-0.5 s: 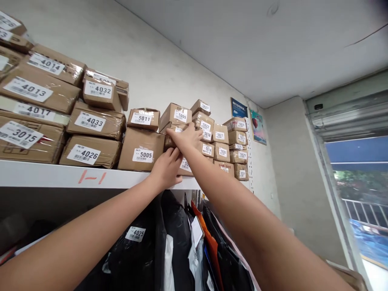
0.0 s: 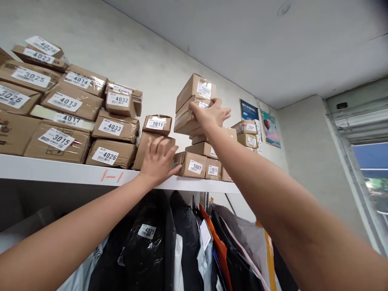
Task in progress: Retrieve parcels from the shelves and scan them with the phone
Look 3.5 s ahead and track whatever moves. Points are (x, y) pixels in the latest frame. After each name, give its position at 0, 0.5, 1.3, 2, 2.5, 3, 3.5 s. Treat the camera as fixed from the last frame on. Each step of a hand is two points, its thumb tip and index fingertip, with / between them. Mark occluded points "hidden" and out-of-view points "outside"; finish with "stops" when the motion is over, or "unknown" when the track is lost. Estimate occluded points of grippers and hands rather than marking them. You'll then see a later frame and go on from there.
stack of two cardboard boxes labeled 5008 and 5009: (193, 103) (170, 94) (157, 96) stops
cardboard box labeled 5007: (190, 165) (190, 165) (190, 165) (184, 163) (186, 163) (192, 162) (236, 187)
left hand: (178, 163)/(176, 146) (175, 154)/(171, 126) (174, 152)/(166, 125) (173, 152)/(165, 126) (189, 144)/(187, 129) (205, 149)/(197, 152) (209, 146)/(201, 138)
right hand: (191, 105)/(210, 103) (166, 97)/(186, 96) (172, 111)/(184, 110) (175, 164)/(190, 153) (175, 164)/(193, 153) (180, 162)/(202, 149) (270, 192)/(277, 170)

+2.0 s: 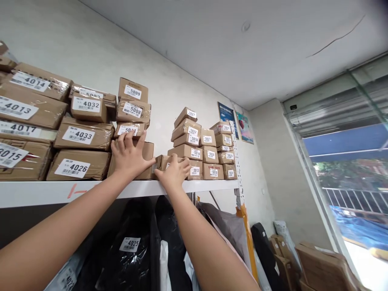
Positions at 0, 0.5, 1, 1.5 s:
cardboard box labeled 5007: (167, 167) (169, 166) (175, 165) (214, 185)
left hand: (154, 156)/(144, 131) (169, 148)/(167, 133) (186, 151)/(180, 155) (190, 148)/(182, 141)
right hand: (157, 169)/(172, 157) (157, 168)/(175, 156) (161, 166)/(183, 152) (239, 186)/(245, 166)

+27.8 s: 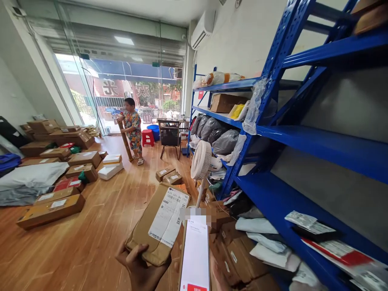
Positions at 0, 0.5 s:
flat taped brown parcel with white shipping label: (159, 223) (121, 201)
left hand: (163, 244)/(144, 246) (126, 219)/(103, 220)

